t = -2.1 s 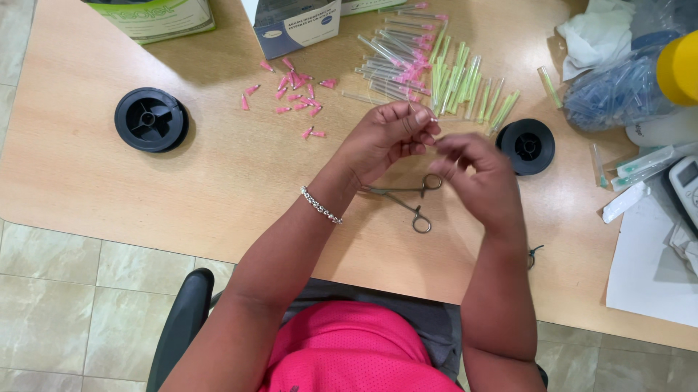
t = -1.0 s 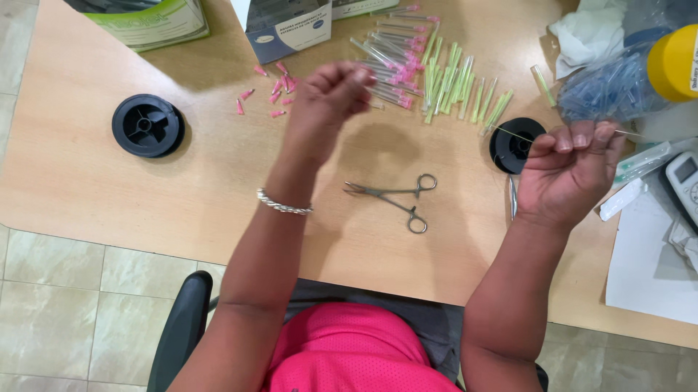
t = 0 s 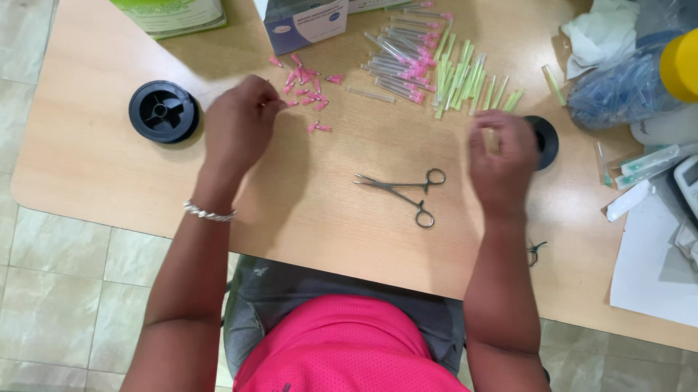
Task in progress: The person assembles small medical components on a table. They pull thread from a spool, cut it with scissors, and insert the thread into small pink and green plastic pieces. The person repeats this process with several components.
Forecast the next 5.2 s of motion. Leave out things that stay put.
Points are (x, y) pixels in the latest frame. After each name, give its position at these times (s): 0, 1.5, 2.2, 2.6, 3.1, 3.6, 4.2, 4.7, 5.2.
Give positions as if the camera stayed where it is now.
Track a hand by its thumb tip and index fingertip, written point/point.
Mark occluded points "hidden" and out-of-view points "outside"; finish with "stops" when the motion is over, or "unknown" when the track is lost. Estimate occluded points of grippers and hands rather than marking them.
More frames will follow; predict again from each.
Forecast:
thin metal needle: hidden hidden hidden hidden hidden hidden hidden (453, 139) (439, 145)
left hand: (274, 102)/(268, 98) (418, 149)/(417, 147) (426, 158)/(428, 152) stops
right hand: (484, 123)/(480, 127) (440, 139)/(445, 132) (439, 135)/(442, 135) (441, 137)/(449, 134) (440, 135)/(448, 132) (439, 135)/(448, 131) (435, 141)/(445, 135) (434, 142)/(443, 137) (440, 141)/(449, 133)

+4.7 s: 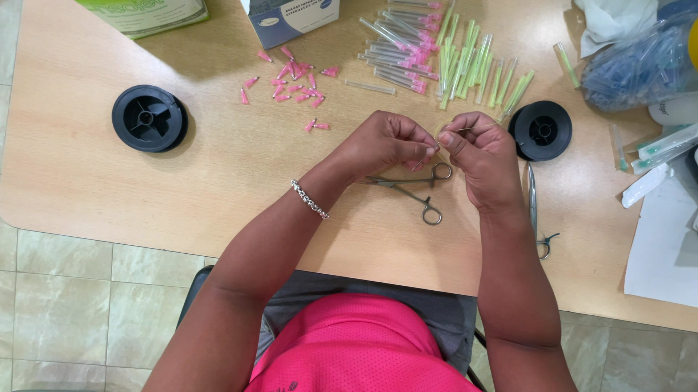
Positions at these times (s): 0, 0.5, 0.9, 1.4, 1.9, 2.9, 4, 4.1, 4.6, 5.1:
curved metal forceps: (406, 187) (406, 187) (406, 187) (406, 187) (412, 203) (430, 129) (431, 131) stops
thin yellowish thread: (441, 135) (441, 139) (439, 137) (439, 129) (442, 130) (454, 130) stops
thin metal needle: (460, 131) (445, 138) (433, 144) hidden hidden hidden hidden hidden hidden hidden
left hand: (429, 155)/(435, 146) (429, 154)/(435, 145) (430, 151)/(434, 141) (422, 123)/(426, 119) (424, 122)/(426, 115) (420, 115)/(423, 104) stops
right hand: (440, 135)/(450, 129) (446, 134)/(456, 125) (442, 136)/(452, 125) (488, 185)/(510, 152) (436, 228)/(434, 189) (460, 167)/(405, 169) (458, 165)/(417, 184) (459, 164)/(419, 184) (436, 164)/(430, 193) (460, 160)/(426, 190)

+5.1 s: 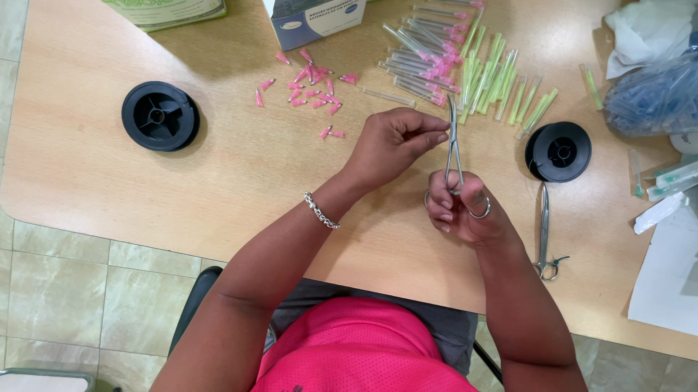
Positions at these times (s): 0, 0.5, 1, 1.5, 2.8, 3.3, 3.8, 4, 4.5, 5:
curved metal forceps: (454, 150) (455, 153) (453, 153) (451, 152) (460, 154) (454, 166) (456, 165) (455, 166) (453, 167) (450, 170)
thin yellowish thread: (478, 152) (476, 151) (475, 152) (475, 152) (476, 148) (472, 142) (469, 145) (471, 148) (469, 165) (431, 178)
thin metal needle: hidden (447, 124) hidden hidden (443, 122) (437, 116) (437, 116) (436, 115) (437, 121) (433, 125)
left hand: (445, 136)/(448, 124) (440, 132)/(446, 122) (441, 136)/(448, 132) (439, 135)/(445, 132) (436, 128)/(441, 120) (430, 124)/(434, 119) (429, 125)/(434, 118) (429, 126)/(434, 118) (431, 131)/(434, 124) (432, 137)/(436, 129)
right hand: (482, 182)/(442, 206) (496, 190)/(427, 202) (495, 187)/(434, 205) (481, 186)/(444, 208) (479, 198)/(432, 205) (433, 212)/(452, 209) (434, 208)/(453, 207) (432, 206)/(450, 207) (430, 215)/(449, 214) (428, 209)/(446, 211)

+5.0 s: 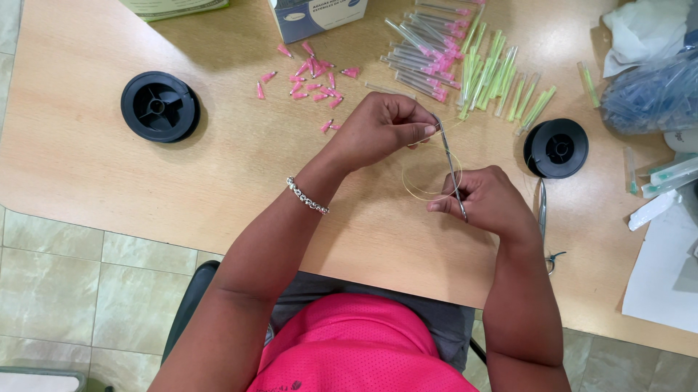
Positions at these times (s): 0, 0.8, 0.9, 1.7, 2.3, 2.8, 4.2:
curved metal forceps: (450, 164) (508, 221) (520, 235) (466, 208) stops
thin yellowish thread: (432, 172) (403, 110) (390, 99) (420, 120) (436, 156) (450, 156) (417, 162)
left hand: (433, 131)/(437, 123) (391, 69)/(392, 60) (374, 55)/(375, 47) (400, 76)/(401, 71) (441, 128)/(439, 121) (443, 144)/(446, 138) (432, 122)/(447, 90)
right hand: (428, 204)/(445, 206) (483, 270)/(530, 204) (494, 278)/(552, 220) (466, 260)/(487, 181) (462, 146)/(505, 91) (455, 128)/(457, 128) (431, 150)/(431, 146)

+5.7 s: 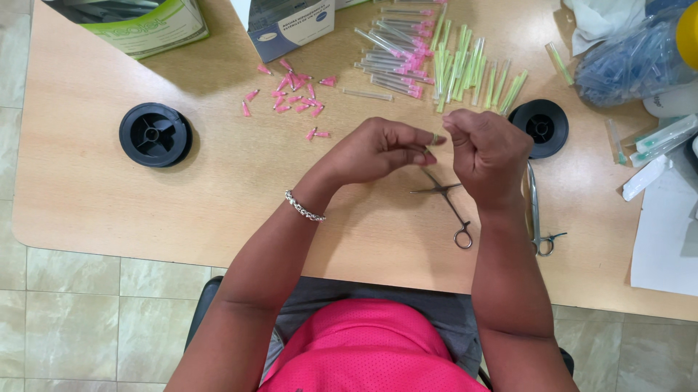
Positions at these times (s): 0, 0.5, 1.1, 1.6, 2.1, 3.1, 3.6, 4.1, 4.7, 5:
thin yellowish thread: (437, 138) (418, 105) (424, 114) (419, 134) (409, 156) (421, 126) hidden hidden (409, 131) (438, 112)
left hand: (421, 159)/(438, 137) (417, 126)/(426, 98) (409, 128)/(424, 118) (420, 155)/(417, 126) (411, 163)/(422, 125) (412, 130)/(415, 124) (405, 139)/(407, 142) (406, 133)/(408, 126) (392, 122)/(390, 113) (337, 84)/(337, 85)
right hand: (442, 118)/(441, 118) (413, 132)/(423, 137) (423, 130)/(422, 132) (428, 154)/(427, 91) (409, 163)/(407, 150) (428, 122)/(434, 118) (399, 141)/(397, 122) (407, 135)/(402, 120) (415, 126)/(417, 125) (441, 113)/(447, 109)

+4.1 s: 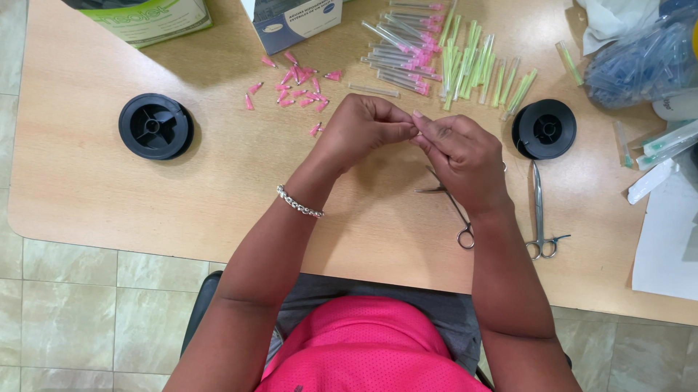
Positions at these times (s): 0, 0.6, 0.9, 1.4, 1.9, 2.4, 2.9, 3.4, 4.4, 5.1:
thin yellowish thread: hidden (419, 129) (449, 110) (442, 112) (429, 114) (424, 118) (423, 122) (441, 123) (425, 128) (423, 143)
clear plastic needle cap: (374, 89) (374, 89) (374, 89) (393, 100) (411, 110) (416, 116) (417, 120) hidden hidden hidden
left hand: (416, 131)/(417, 123) (402, 119)/(400, 110) (347, 79)/(348, 79) (382, 100)/(379, 101) (404, 111)/(412, 107) (408, 115)/(411, 118) (409, 116)/(413, 120) (410, 125)/(429, 115) (418, 134)/(419, 127) (412, 146)/(414, 148)
right hand: (417, 133)/(413, 118) (425, 124)/(428, 123) (453, 111)/(459, 108) (447, 108)/(449, 107) (435, 111)/(436, 110) (431, 114)/(432, 113) (426, 117)/(428, 113) (416, 139)/(432, 92) (427, 126)/(428, 119) (418, 150)/(424, 127)

